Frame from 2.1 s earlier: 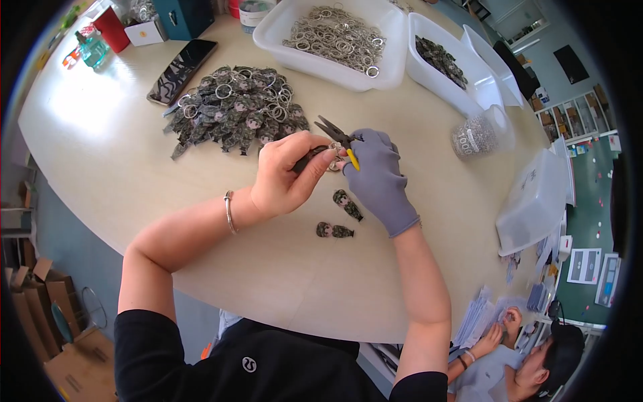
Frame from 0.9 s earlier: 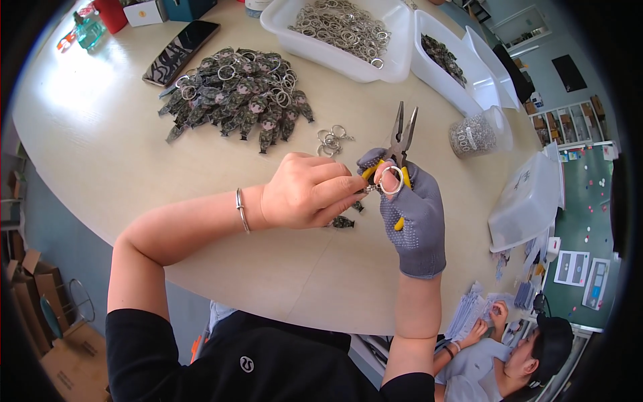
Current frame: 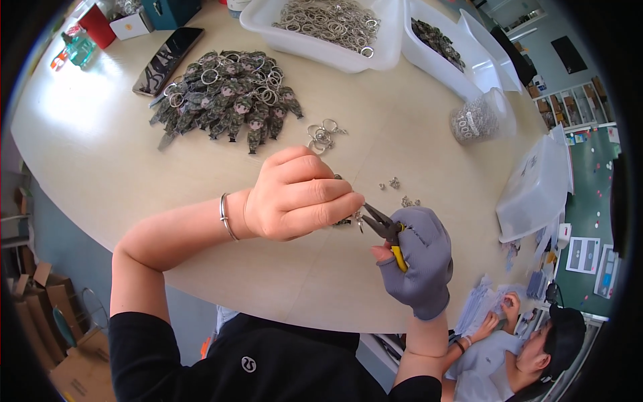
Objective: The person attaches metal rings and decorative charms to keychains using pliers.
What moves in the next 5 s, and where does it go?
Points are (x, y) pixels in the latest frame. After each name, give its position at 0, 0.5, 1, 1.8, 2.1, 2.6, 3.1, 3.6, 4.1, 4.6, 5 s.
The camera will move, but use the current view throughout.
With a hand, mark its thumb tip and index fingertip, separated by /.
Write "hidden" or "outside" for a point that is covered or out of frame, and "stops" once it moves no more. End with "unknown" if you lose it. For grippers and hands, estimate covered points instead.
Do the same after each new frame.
yellow-handled pliers: (391, 232) (386, 239) (384, 240) (389, 232) (388, 235) (382, 226) (409, 176) (384, 172) (413, 176) (394, 148) (389, 150)
camouflage soldier charm: (344, 189) (344, 189) (344, 189) (344, 189) (344, 189) (344, 189) (344, 189) (348, 193) (359, 180) (354, 158) (354, 156)
metal key ring with chain: (359, 221) (351, 219) (353, 219) (355, 218) (354, 219) (344, 215) hidden hidden hidden hidden hidden
left hand: (340, 202)/(356, 195) (334, 200)/(356, 199) (333, 204)/(356, 202) (327, 211)/(352, 197) (327, 203)/(355, 197) (333, 197)/(350, 188) (258, 93)/(265, 73) (332, 195)/(337, 175) (361, 168)/(353, 164) (354, 162)/(353, 162) (356, 165)/(357, 165)
right hand: (369, 249)/(395, 245) (366, 250)/(393, 249) (369, 245)/(389, 244) (383, 235)/(399, 232) (377, 246)/(393, 236) (381, 232)/(396, 233) (397, 194)/(404, 189) (383, 187)/(389, 182) (403, 189)/(406, 188) (385, 164)/(391, 164) (382, 166)/(387, 166)

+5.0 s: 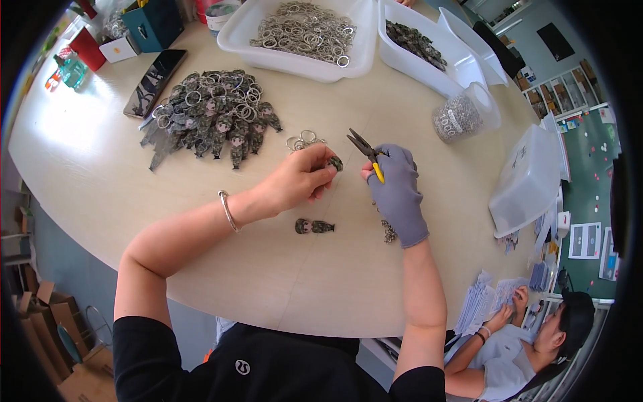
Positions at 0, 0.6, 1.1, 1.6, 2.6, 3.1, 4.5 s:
yellow-handled pliers: (371, 155) (374, 175) (399, 157) (392, 187) (379, 168) (374, 173) (377, 142)
camouflage soldier charm: (333, 164) (329, 173) (307, 137) (308, 133) (345, 188) hidden hidden
left hand: (337, 173)/(338, 173) (349, 187)/(335, 194) (329, 147)/(322, 151) (325, 137)/(317, 149) (348, 198)/(342, 192) (347, 210)/(343, 198) (340, 191)/(338, 185)
right hand: (365, 172)/(370, 171) (356, 187)/(367, 181) (389, 171)/(393, 169) (386, 202)/(392, 204) (364, 187)/(366, 189) (361, 198)/(364, 199) (366, 157)/(355, 161)

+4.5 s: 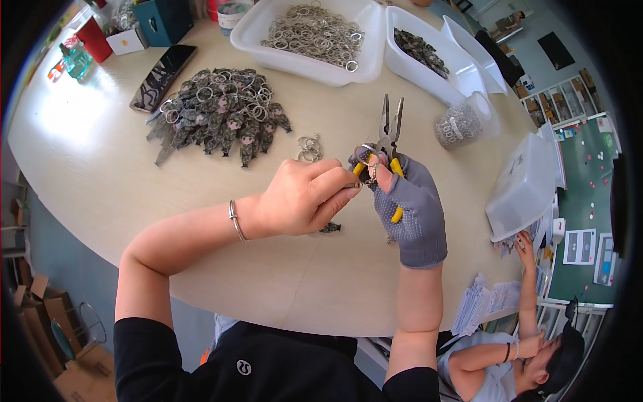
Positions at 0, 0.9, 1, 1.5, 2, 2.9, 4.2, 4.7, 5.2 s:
yellow-handled pliers: (387, 146) (404, 180) (404, 213) (390, 239) (389, 247) (377, 251) (404, 183) (388, 193) (367, 197)
metal key ring with chain: (367, 157) (360, 185) (353, 215) (356, 226) (357, 225) hidden hidden hidden hidden
left hand: (349, 192)/(348, 186) (339, 196)/(360, 184) (338, 197)/(360, 186) (344, 211)/(363, 202) (334, 207)/(362, 204) (319, 218)/(356, 205) (301, 207)/(301, 184) (324, 230)/(325, 221) (337, 221)/(336, 217)
right hand: (376, 160)/(365, 164) (383, 199)/(381, 202) (382, 222)/(390, 223) (370, 248)/(395, 250) (366, 261)/(391, 259) (359, 260)/(380, 262) (396, 201)/(401, 201) (381, 210)/(386, 211) (358, 219)/(363, 215)

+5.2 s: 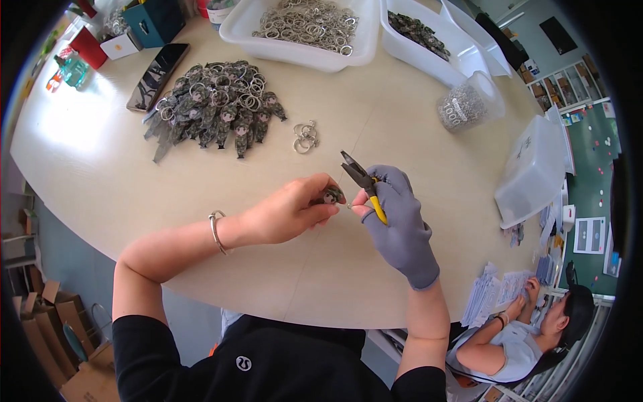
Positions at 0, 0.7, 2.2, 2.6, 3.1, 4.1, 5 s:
yellow-handled pliers: (367, 183) (373, 187) (320, 117) (359, 114) (369, 117) (371, 113) (363, 226)
camouflage soldier charm: (331, 197) (329, 197) (280, 143) (299, 155) hidden hidden hidden
metal key ring with chain: hidden hidden hidden (339, 139) (347, 157) (350, 157) (318, 205)
left hand: (337, 209)/(336, 206) (341, 206)/(333, 205) (297, 142)/(297, 135) (308, 156)/(308, 150) (320, 180)/(319, 171) (318, 185)/(323, 172) (306, 193)/(319, 187)
right hand: (358, 207)/(363, 203) (348, 205)/(356, 203) (315, 137)/(327, 132) (346, 126)/(341, 136) (353, 140)/(339, 154) (357, 137)/(340, 152) (346, 250)/(365, 240)

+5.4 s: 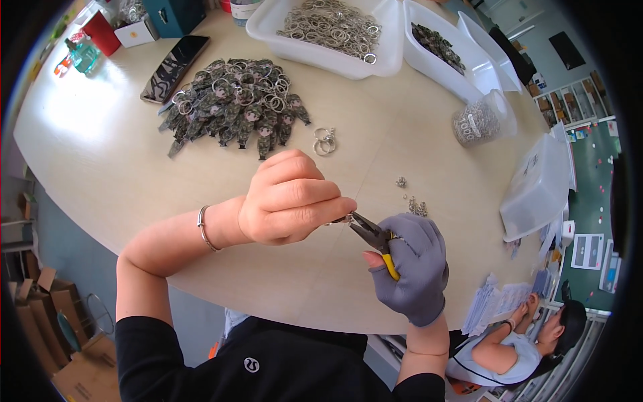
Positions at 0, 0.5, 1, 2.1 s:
metal key ring with chain: (340, 220) hidden hidden (343, 193)
left hand: (335, 210)/(347, 202) (331, 204)/(346, 203) (334, 208)/(346, 207) (320, 186)/(339, 179)

